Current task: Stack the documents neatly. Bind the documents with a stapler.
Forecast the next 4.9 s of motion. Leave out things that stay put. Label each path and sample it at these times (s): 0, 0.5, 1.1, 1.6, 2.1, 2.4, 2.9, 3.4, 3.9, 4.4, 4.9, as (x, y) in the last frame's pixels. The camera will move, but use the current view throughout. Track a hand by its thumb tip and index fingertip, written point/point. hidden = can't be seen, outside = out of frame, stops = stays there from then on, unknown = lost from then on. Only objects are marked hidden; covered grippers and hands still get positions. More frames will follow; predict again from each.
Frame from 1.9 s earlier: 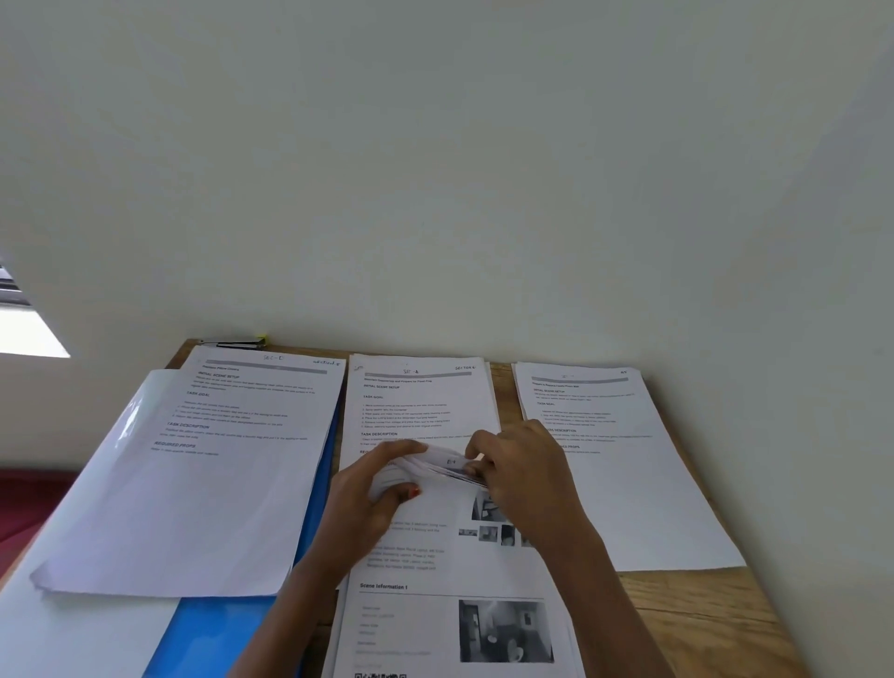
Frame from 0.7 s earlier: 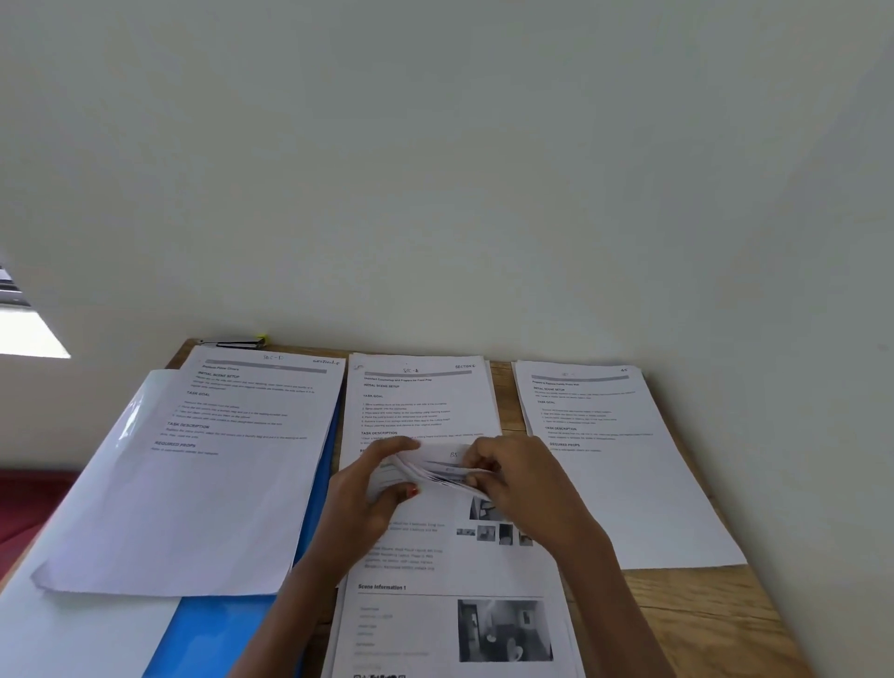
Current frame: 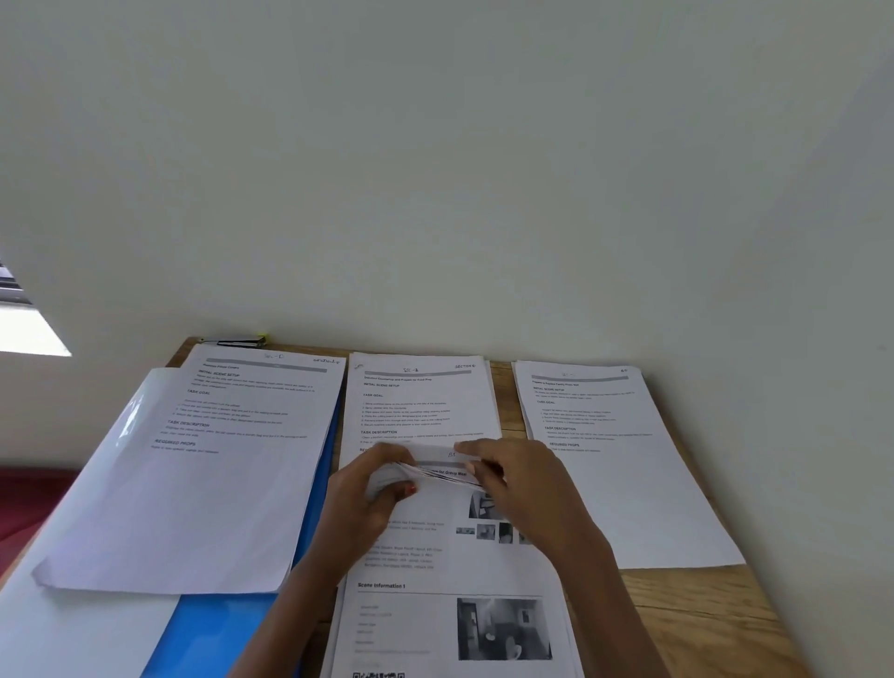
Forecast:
paper stack with photos and QR code: (448, 586) (450, 586) (451, 587) (451, 586) (452, 586) (451, 586) (452, 587) (453, 585) (480, 556) (506, 519) (505, 546)
left hand: (418, 481)/(418, 457) (420, 481)/(421, 457) (420, 480)/(418, 458) (421, 481)/(424, 460) (423, 482)/(426, 458) (422, 481)/(425, 456) (423, 483)/(423, 440) (440, 484)/(427, 441) (438, 478)/(430, 455) (454, 516)/(450, 438) (448, 625)/(435, 502)
right hand: (465, 454)/(454, 431) (455, 452)/(458, 447) (466, 482)/(470, 480) (474, 446)/(462, 423) (467, 491)/(475, 479) (472, 488)/(476, 474) (451, 472)/(454, 448) (462, 484)/(483, 473) (532, 455)/(599, 352) (568, 509)/(591, 440) (538, 602)/(555, 512)

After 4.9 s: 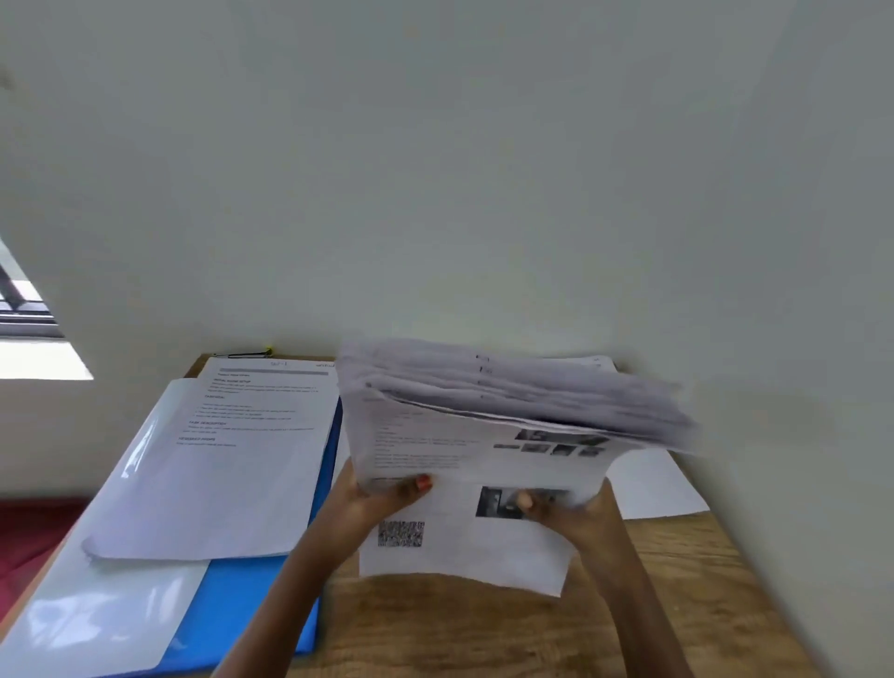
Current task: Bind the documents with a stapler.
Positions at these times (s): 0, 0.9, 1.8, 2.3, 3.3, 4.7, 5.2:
paper stack with photos and QR code: (482, 472) (365, 459) (248, 519) (267, 515) (289, 493) (291, 476) (291, 475)
small yellow-tipped metal stapler: (249, 354) (249, 354) (249, 354) (249, 354) (223, 342) (257, 349) (252, 356)
left hand: (433, 503)/(424, 448) (267, 337)/(288, 311) (155, 394)/(209, 380) (177, 412)/(204, 414) (214, 401)/(225, 404) (236, 372)/(232, 370) (249, 368)/(243, 358)
right hand: (510, 511)/(527, 457) (394, 493)/(391, 449) (250, 408)/(293, 413) (252, 418)/(284, 422) (211, 336)/(224, 330) (252, 356)/(236, 344) (249, 360)/(240, 347)

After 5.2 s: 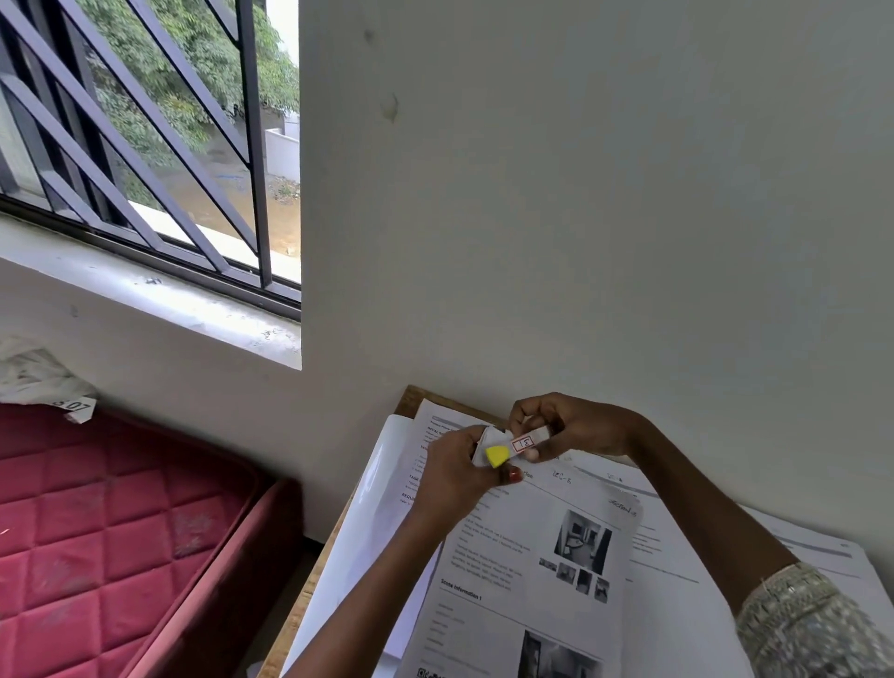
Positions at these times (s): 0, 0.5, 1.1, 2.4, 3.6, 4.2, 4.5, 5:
paper stack with photos and QR code: (525, 594) (513, 587) (512, 582) (512, 591) (490, 592) stops
text-only paper set: (436, 425) (436, 425) (436, 425) (436, 425) (410, 489) (436, 434) (491, 362) (550, 424)
small yellow-tipped metal stapler: (517, 446) (514, 445) (523, 439) (524, 439) (492, 446) (524, 435) (617, 401) (698, 461)
left hand: (522, 466)/(508, 445) (513, 460)/(484, 412) (517, 455)/(502, 456) (485, 470)/(485, 452) (440, 410)/(419, 412) (443, 356)/(437, 351) (464, 254)/(451, 251) (540, 320)/(525, 308)
right hand: (523, 457)/(519, 440) (520, 455)/(498, 423) (525, 453)/(510, 427) (520, 459)/(500, 425) (469, 478)/(469, 439) (501, 455)/(509, 425) (567, 398)/(596, 385) (623, 445)/(659, 408)

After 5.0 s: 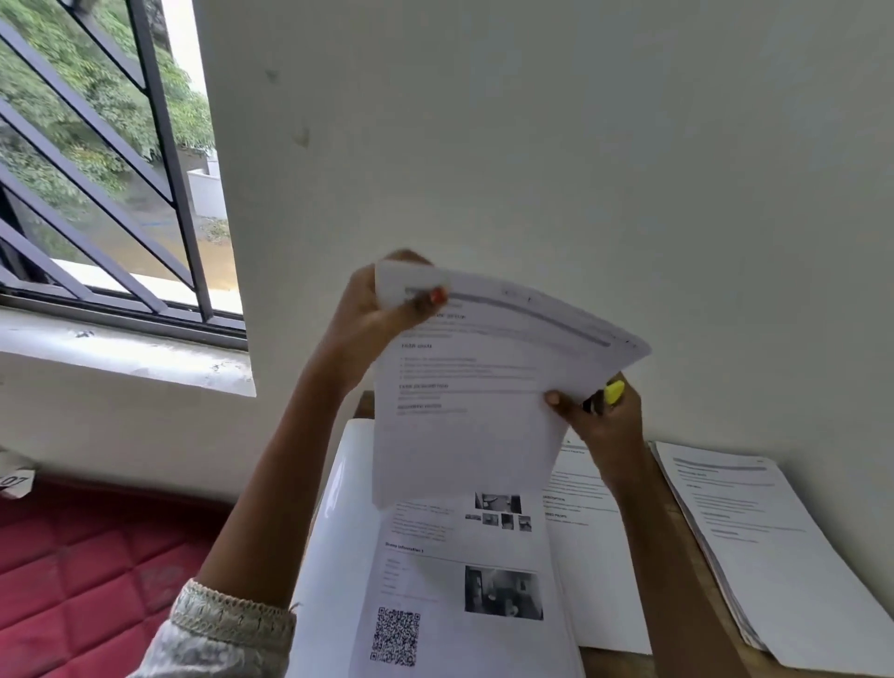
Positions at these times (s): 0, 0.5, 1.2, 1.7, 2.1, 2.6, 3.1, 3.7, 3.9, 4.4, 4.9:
text-only paper set: (475, 384) (482, 399) (479, 519) (484, 536) (478, 533) (479, 531) (463, 514) (463, 521) (458, 522) (462, 533) (459, 536)
small yellow-tipped metal stapler: (605, 397) (610, 427) (627, 419) (491, 390) (481, 396) (485, 389) (488, 383) (478, 389) (481, 395) (495, 409) (489, 408)
left hand: (446, 294)/(435, 288) (466, 312)/(471, 302) (455, 410)/(452, 403) (481, 447)/(483, 436) (470, 441)/(464, 430) (479, 435)/(474, 424) (480, 398)/(475, 403) (482, 395)/(458, 420) (476, 410)/(458, 423) (467, 425)/(474, 421) (488, 424)/(466, 419)
right hand: (548, 398)/(572, 362) (552, 433)/(572, 393) (583, 393)/(583, 402) (486, 409)/(476, 384) (479, 412)/(467, 399) (479, 408)/(474, 401) (480, 403)/(475, 396) (477, 397)/(474, 400) (476, 407)/(481, 403) (491, 421)/(474, 403) (474, 423)/(470, 415)

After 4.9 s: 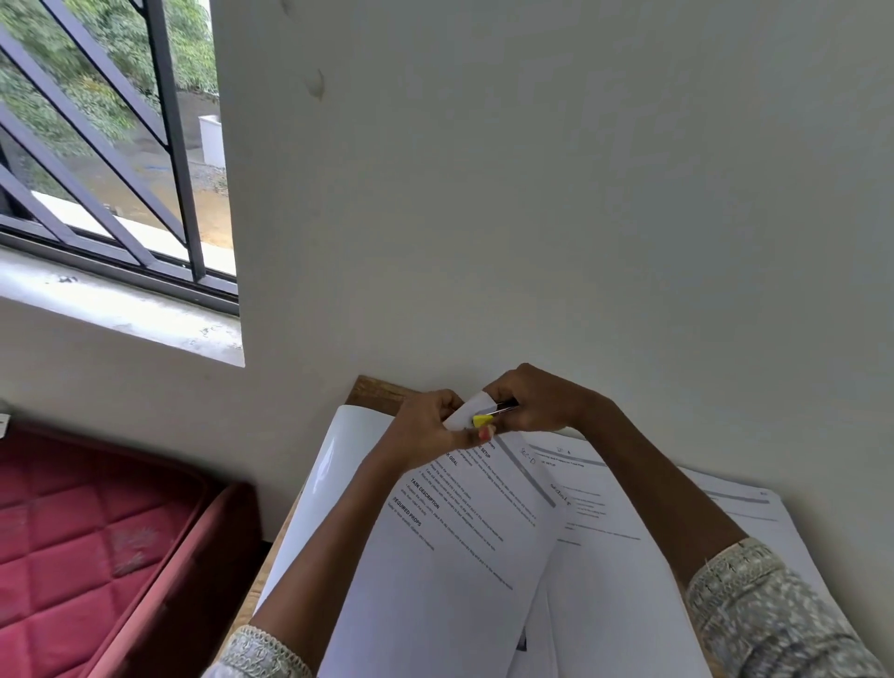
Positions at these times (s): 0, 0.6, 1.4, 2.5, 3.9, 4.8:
small yellow-tipped metal stapler: (493, 414) (490, 425) (481, 413) (493, 402) (517, 384) (562, 393)
left hand: (490, 432)/(467, 422) (465, 427)/(460, 424) (462, 427)/(463, 422) (457, 428)/(466, 418) (439, 419)/(450, 432) (437, 426)/(448, 439)
right hand: (476, 429)/(471, 418) (482, 454)/(471, 406) (470, 424)/(469, 406) (498, 400)/(485, 396) (529, 404)/(498, 374) (537, 379)/(541, 378)

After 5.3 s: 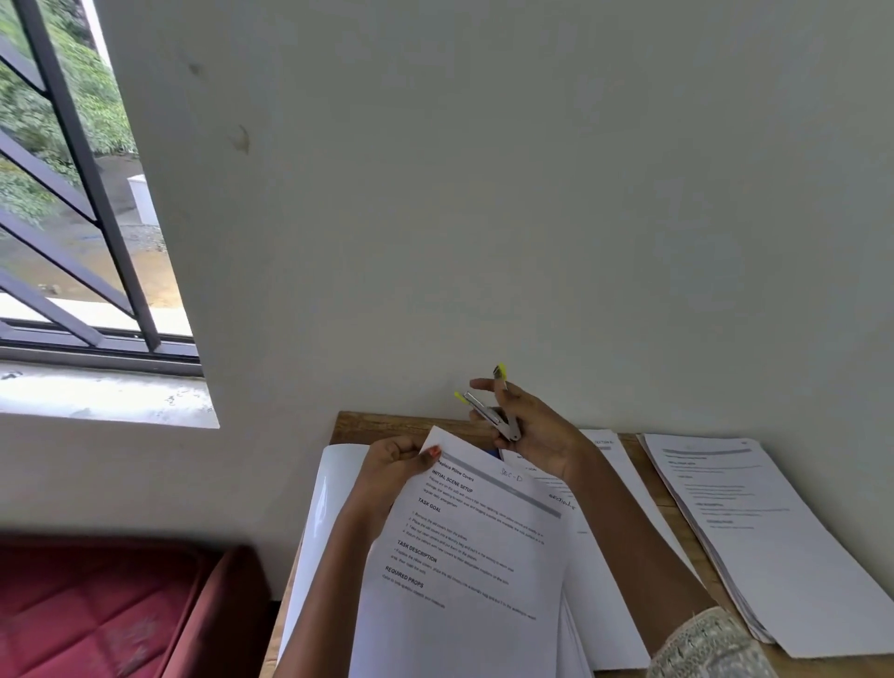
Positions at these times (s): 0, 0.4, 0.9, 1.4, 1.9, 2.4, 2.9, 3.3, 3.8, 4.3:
text-only paper set: (465, 570) (467, 572) (470, 575) (472, 579) (470, 577) (470, 579) (465, 581) (468, 587) (458, 584) (460, 599)
small yellow-tipped metal stapler: (496, 410) (500, 402) (480, 413) (479, 430) (463, 431) (462, 431) (463, 432) (458, 444) (490, 410) (526, 434)
left hand: (437, 451)/(442, 454) (440, 444)/(445, 452) (441, 442)/(448, 447) (444, 442)/(440, 451) (441, 434)/(443, 436) (442, 435)/(439, 417) (466, 435)/(451, 440) (450, 452)/(437, 457) (421, 458)/(423, 455) (399, 463)/(402, 475)
right hand: (493, 382)/(470, 386) (483, 426)/(470, 403) (469, 430)/(462, 417) (471, 457)/(470, 448) (460, 437)/(446, 433) (459, 434)/(450, 438) (450, 447)/(447, 440) (442, 457)/(443, 443) (480, 392)/(469, 407) (517, 412)/(509, 428)

